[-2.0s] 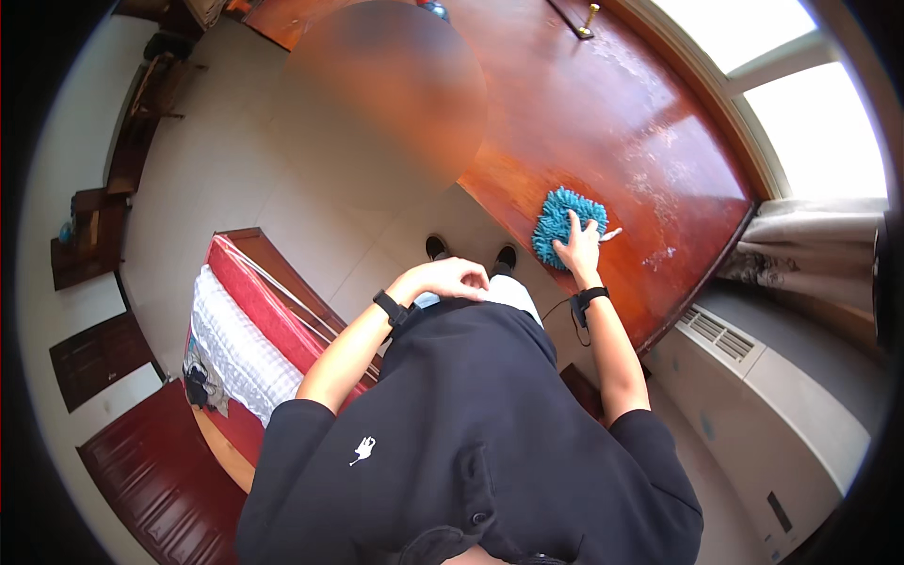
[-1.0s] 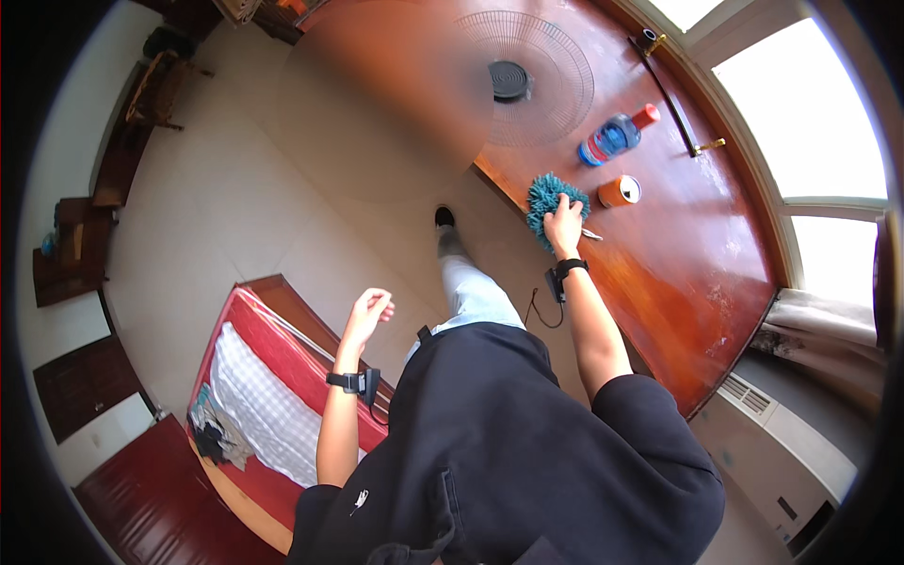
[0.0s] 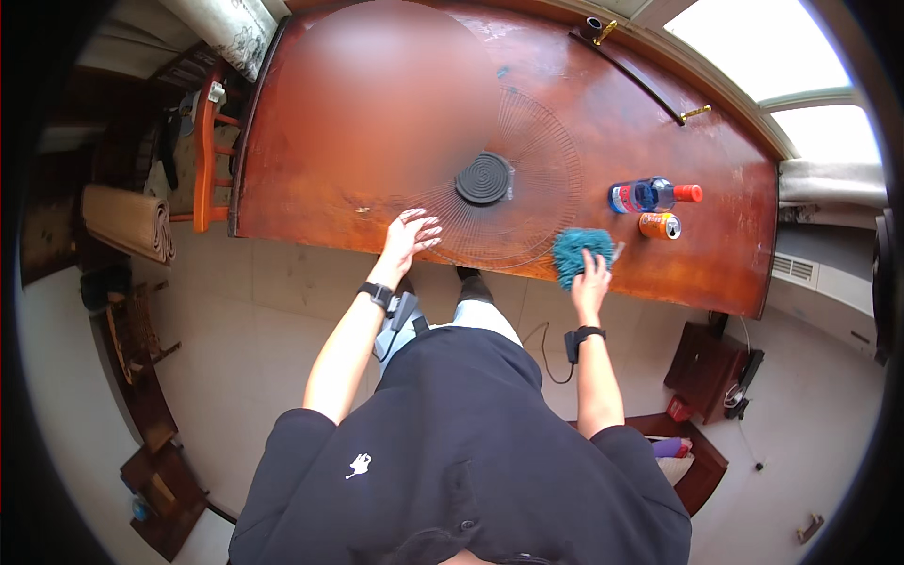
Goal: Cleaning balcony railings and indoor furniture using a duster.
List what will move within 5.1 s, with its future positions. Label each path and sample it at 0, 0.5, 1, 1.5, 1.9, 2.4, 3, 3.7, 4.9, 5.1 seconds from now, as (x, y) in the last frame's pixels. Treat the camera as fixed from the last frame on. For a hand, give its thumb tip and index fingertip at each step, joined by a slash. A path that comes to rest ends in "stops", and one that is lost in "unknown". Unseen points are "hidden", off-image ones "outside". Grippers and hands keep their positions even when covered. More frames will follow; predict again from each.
teal chenille duster: (582, 256) (512, 169) (366, 189) (579, 240) (401, 97) (287, 197) (587, 242) (312, 208) (521, 304) (509, 412)
round wire fan grille: (483, 179) (286, 238) (248, 248) (247, 257) (238, 277) (219, 289) (242, 287) (195, 327) (298, 247) (323, 236)
left hand: (420, 220)/(420, 212) (250, 316)/(253, 307) (236, 330)/(236, 320) (240, 338)/(241, 330) (235, 355)/(237, 349) (228, 369)/(228, 362) (252, 365)/(252, 354) (217, 396)/(216, 389) (258, 298)/(259, 287) (266, 280)/(270, 267)
right hand: (580, 276)/(584, 250) (480, 173)/(500, 162) (377, 205)/(368, 195) (563, 239)/(580, 228) (394, 102)/(401, 93) (291, 209)/(286, 200) (577, 251)/(583, 239) (305, 232)/(304, 217) (534, 322)/(544, 303) (518, 430)/(522, 412)

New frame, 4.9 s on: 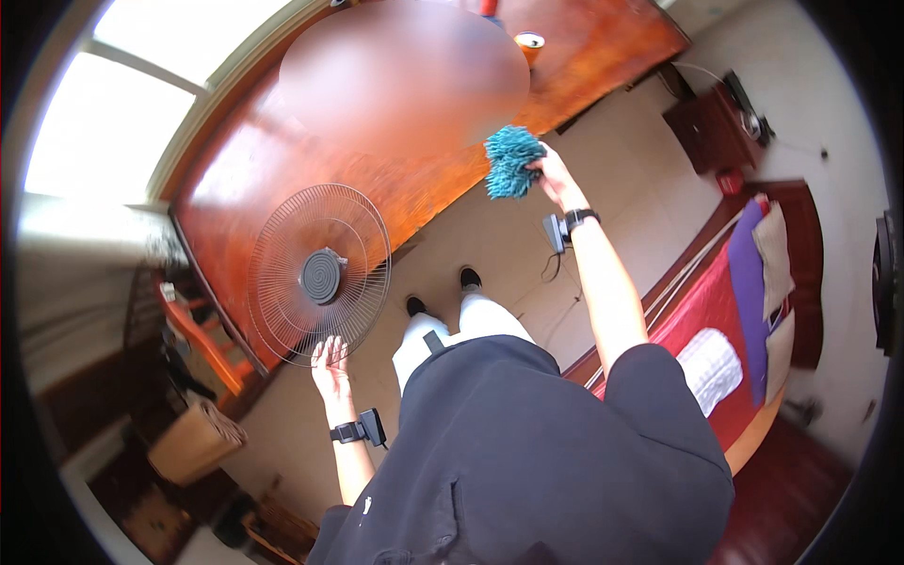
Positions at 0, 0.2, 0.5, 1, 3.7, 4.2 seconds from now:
teal chenille duster: (513, 161) (585, 236) (629, 337) (653, 395) (848, 211) (787, 196)
round wire fan grille: (322, 275) (336, 256) (343, 238) (334, 226) hidden hidden
left hand: (324, 346)/(320, 339) (320, 328)/(317, 320) (319, 303)/(317, 293) (311, 293)/(321, 289) (798, 150)/(800, 147) (738, 261)/(733, 258)
right hand: (534, 163)/(527, 144) (607, 242)/(594, 225) (648, 352)/(644, 334) (665, 411)/(668, 392) (858, 222)/(856, 218) (793, 193)/(786, 188)

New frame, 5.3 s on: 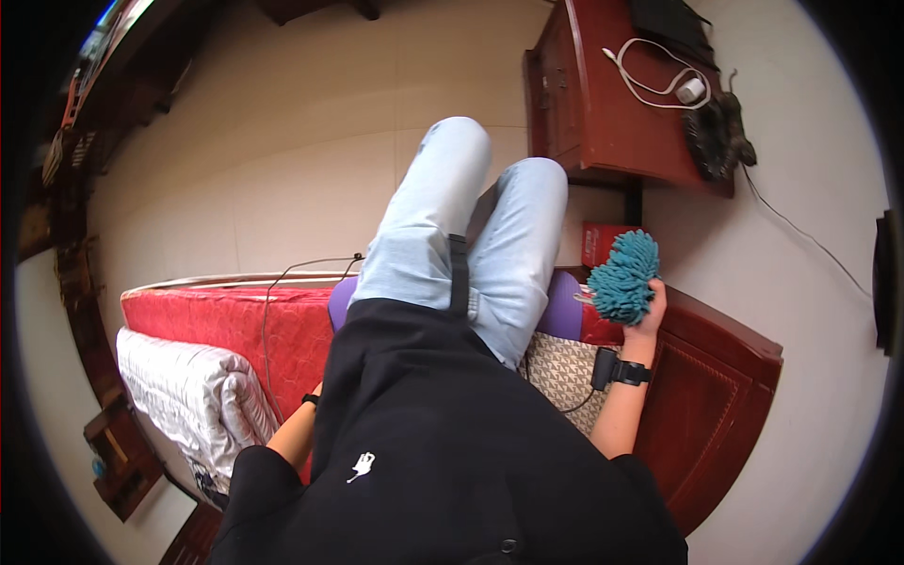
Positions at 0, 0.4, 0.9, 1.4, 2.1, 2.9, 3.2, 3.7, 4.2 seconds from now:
teal chenille duster: (624, 277) (622, 289) (673, 215) (629, 108) (625, 146) (676, 200) (639, 149) (627, 132) hidden
left hand: (372, 353)/(383, 350) (334, 329)/(348, 328) (336, 224)/(337, 191) (378, 155)/(381, 120) (594, 91)/(581, 102) (604, 118)/(588, 125) (600, 123)/(587, 131) (594, 129)/(594, 131) (590, 140)/(591, 145)
right hand: (650, 278)/(633, 256) (651, 299)/(639, 274) (702, 216)/(692, 192) (609, 114)/(635, 102) (626, 162)/(635, 152) (694, 221)/(692, 199) (629, 161)/(639, 149) (616, 142)/(630, 128) unknown

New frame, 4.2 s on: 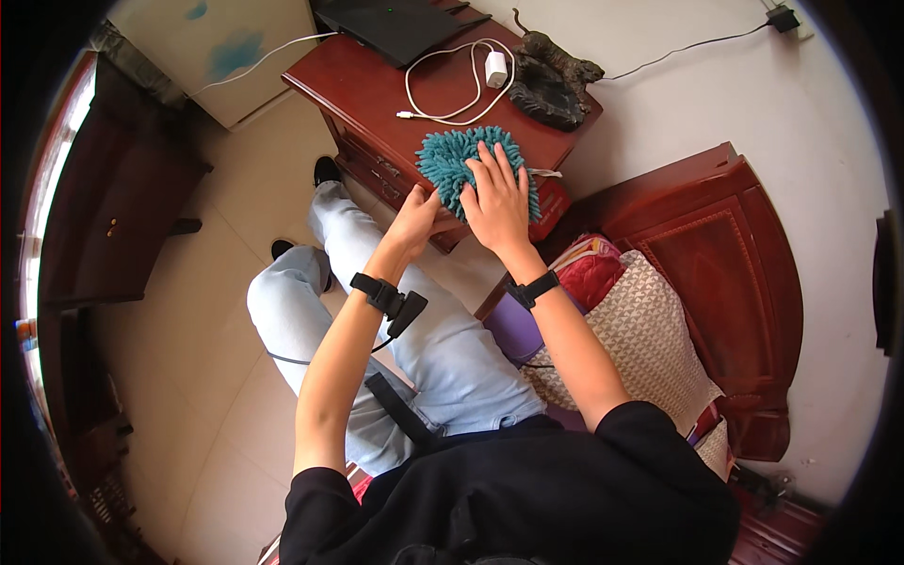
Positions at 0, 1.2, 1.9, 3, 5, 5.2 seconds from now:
teal chenille duster: hidden (462, 181) (489, 180) (502, 131) (339, 79) (326, 70)
white charger with cable: (473, 78) (473, 78) (473, 65) (417, 124) (292, 238) (288, 247)
left hand: (440, 184)/(445, 184) (476, 114)/(471, 90) (495, 90)/(510, 47) (426, 163)/(444, 125) (315, 279)/(294, 266) (315, 288)/(288, 271)

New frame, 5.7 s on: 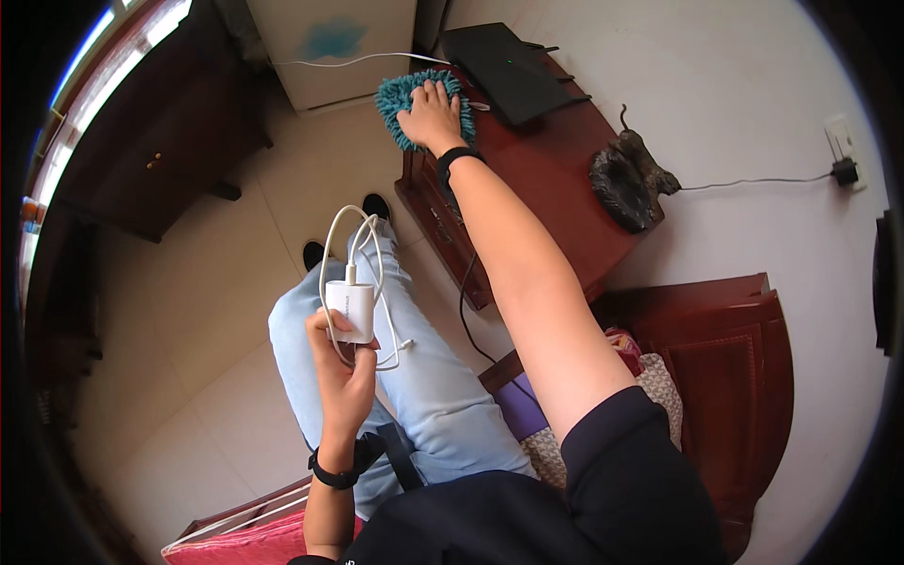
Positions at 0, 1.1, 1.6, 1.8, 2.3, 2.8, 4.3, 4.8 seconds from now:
teal chenille duster: (422, 109) (540, 159) (515, 228) (550, 271) (587, 293) (631, 294) (646, 248) (635, 238)
white charger with cable: (355, 299) (383, 326) (430, 268) (473, 213) (547, 164) stops
left hand: (364, 350)/(345, 325) (382, 374)/(372, 352) (418, 317)/(417, 290) (453, 258)/(463, 228) (550, 193)/(566, 167) (556, 192)/(570, 150) (476, 323)/(484, 280) (460, 329)/(467, 291)
right hand: (402, 111)/(418, 86) (525, 153)/(537, 132) (509, 243)/(509, 223) (545, 293)/(544, 274) (601, 305)/(599, 295) (655, 303)/(650, 279) (632, 230)/(644, 231) (614, 239)/(632, 240)

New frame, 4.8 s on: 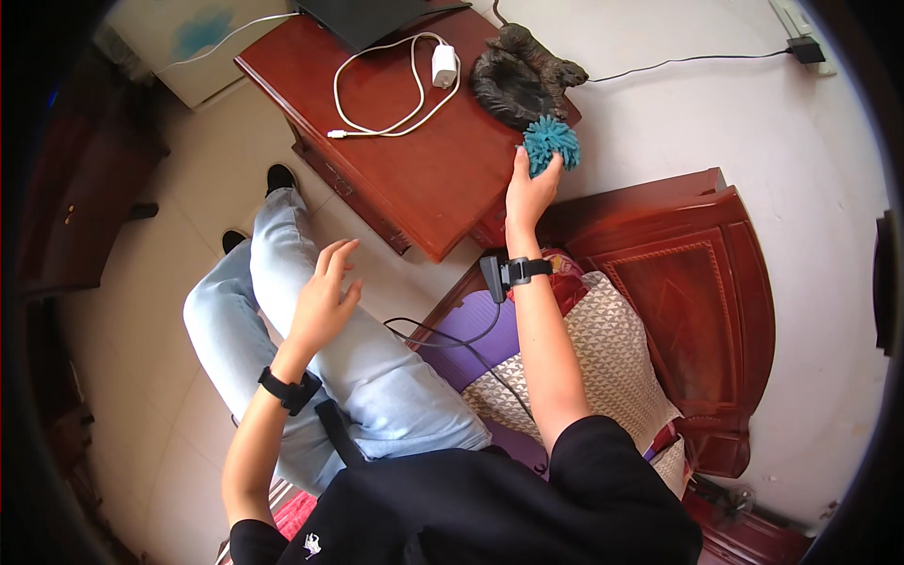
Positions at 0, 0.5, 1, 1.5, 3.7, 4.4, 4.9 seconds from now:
teal chenille duster: (549, 144) (479, 155) (516, 149) (543, 139) (559, 65) (583, 55) (569, 110)
dark tiger figurine ashtray: (524, 76) (524, 76) (524, 76) (524, 76) (521, 55) (533, 40) (525, 110)
left hand: (358, 286)/(354, 243) (360, 286)/(361, 251) (356, 288)/(357, 252) (353, 291)/(353, 255) (363, 286)/(363, 258) stops
right hand: (522, 149)/(547, 147) (473, 186)/(479, 165) (520, 171)/(530, 145) (545, 151)/(555, 130) (523, 54)/(521, 24) (550, 25)/(556, 13) (534, 91)/(552, 74)

